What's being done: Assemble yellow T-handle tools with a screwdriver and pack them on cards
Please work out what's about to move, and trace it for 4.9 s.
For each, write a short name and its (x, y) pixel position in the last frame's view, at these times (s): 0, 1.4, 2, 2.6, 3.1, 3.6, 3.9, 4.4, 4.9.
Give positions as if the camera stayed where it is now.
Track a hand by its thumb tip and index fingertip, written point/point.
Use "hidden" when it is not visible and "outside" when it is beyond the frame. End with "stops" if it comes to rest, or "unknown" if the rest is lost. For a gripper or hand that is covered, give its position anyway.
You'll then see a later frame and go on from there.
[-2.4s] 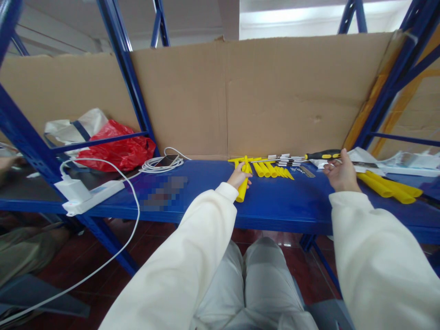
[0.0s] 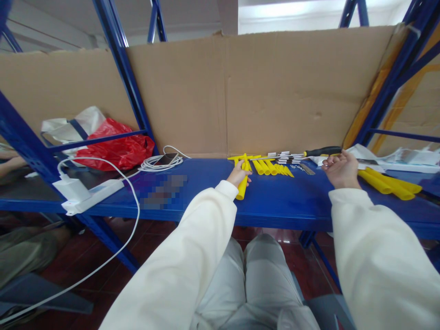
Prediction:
right hand: (340, 151)/(338, 154) (339, 150)/(338, 155) (341, 152)/(340, 152) (339, 149)/(339, 156) (338, 141)/(338, 156) (335, 142)/(337, 155) (335, 143)/(335, 153) (333, 149)/(335, 156) (333, 149)/(337, 155)

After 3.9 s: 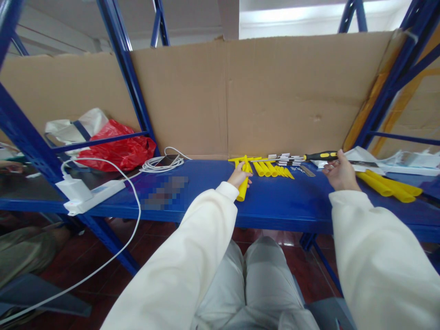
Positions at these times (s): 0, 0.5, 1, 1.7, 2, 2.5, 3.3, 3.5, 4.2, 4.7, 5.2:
black and yellow screwdriver: (310, 157) (311, 159) (311, 158) (307, 164) (304, 165) (289, 176) (285, 179) stops
left hand: (254, 174)/(246, 160) (253, 174)/(246, 160) (254, 171)/(246, 157) (245, 167)/(236, 154) (245, 167)/(236, 154) (250, 169)/(245, 159) (253, 175)/(247, 163) (254, 176)/(247, 163) (253, 176)/(248, 163) (252, 173)/(246, 169) (254, 179)/(247, 173)
right hand: (336, 145)/(335, 156) (334, 151)/(336, 158) (334, 151)/(338, 157) (330, 156)/(330, 157) (324, 157)/(326, 158) (303, 169)/(303, 173) (298, 176)/(303, 178) (298, 174)/(304, 177) (313, 178)/(313, 177) (308, 176)/(308, 177) (304, 172)/(303, 173)

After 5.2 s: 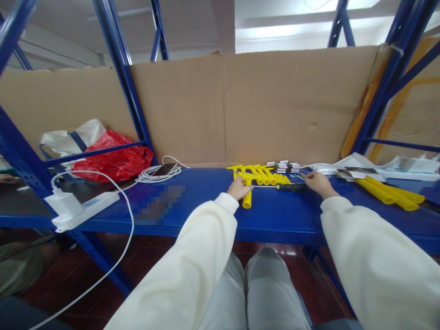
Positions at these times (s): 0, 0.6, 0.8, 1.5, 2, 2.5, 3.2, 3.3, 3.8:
right hand: (303, 179)/(302, 180) (289, 164)/(292, 163) (281, 163)/(287, 163) (282, 163)/(284, 162) (280, 163)/(285, 162) (280, 163)/(287, 160) (279, 162)/(283, 161) (276, 162)/(281, 161) (277, 163)/(285, 159)

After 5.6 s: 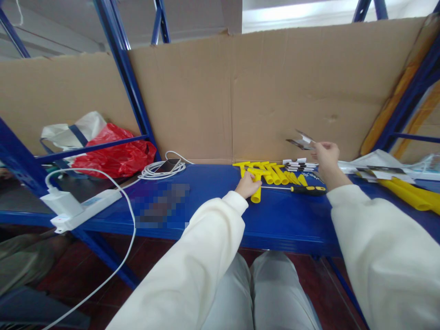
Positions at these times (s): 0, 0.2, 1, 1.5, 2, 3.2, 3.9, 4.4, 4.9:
yellow T-handle tool: (256, 187) (258, 184) (241, 171) (262, 179) (275, 186) stops
black and white packaging card: (302, 141) (292, 155) (269, 168) (262, 173) (265, 168) (263, 168) (261, 168) stops
left hand: (260, 183)/(256, 177) (264, 177)/(261, 175) (235, 163)/(236, 164) (257, 166)/(254, 164) (256, 165)/(257, 167) (255, 168)/(245, 161) (254, 168)/(246, 163) (249, 171)/(241, 161) (248, 172)/(243, 162)
right hand: (312, 145)/(313, 144) (303, 151)/(311, 149) (275, 164)/(283, 165) (267, 174)/(277, 173) (269, 168)/(281, 168) (272, 168)/(280, 166) (264, 183)/(261, 171) (266, 178)/(274, 165) (264, 180)/(266, 172)

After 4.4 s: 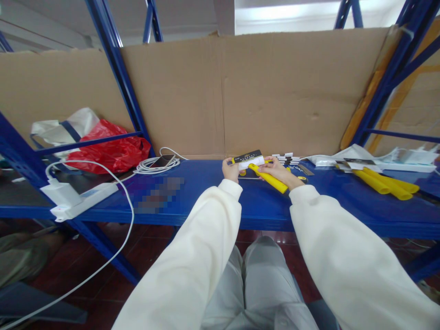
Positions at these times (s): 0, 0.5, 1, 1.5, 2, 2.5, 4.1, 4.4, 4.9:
yellow T-handle tool: (265, 177) (265, 177) (266, 178) (268, 173) (308, 161) (393, 171) (342, 182) stops
black and white packaging card: (249, 160) (248, 162) (254, 159) (264, 150) (301, 136) (384, 152) (324, 169) stops
left hand: (239, 165)/(232, 156) (239, 165)/(234, 157) (241, 162)/(234, 158) (240, 164)/(234, 159) (243, 165)/(236, 159) (244, 166)/(240, 160) (247, 168)/(244, 160) (247, 168)/(244, 161) (248, 168)/(248, 163)
right hand: (254, 170)/(262, 159) (253, 172)/(255, 165) (254, 172)/(253, 167) (260, 172)/(258, 158) (297, 160)/(292, 148) (376, 167)/(369, 163) (328, 175)/(322, 175) unknown

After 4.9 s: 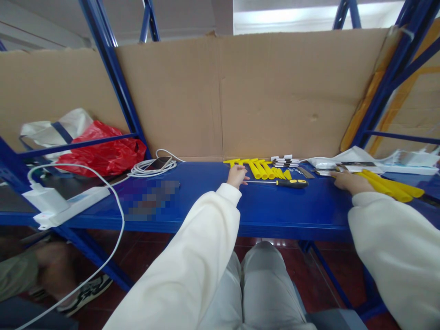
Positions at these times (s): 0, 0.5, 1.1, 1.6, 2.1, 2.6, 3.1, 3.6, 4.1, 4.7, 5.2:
yellow T-handle tool: (232, 164) (232, 164) (232, 164) (230, 167) (253, 157) (266, 164) (258, 167) (253, 169) (248, 174) stops
thin metal blade strip: hidden hidden (308, 175) (308, 175) (308, 175) (308, 175) (308, 175) (308, 175) (307, 174) (306, 173) (304, 157)
left hand: (246, 171)/(246, 166) (242, 173)/(244, 169) (241, 180)/(240, 172) (233, 173)/(236, 168) (236, 159)/(240, 156) (251, 172)/(253, 165) (247, 177)/(251, 169) stops

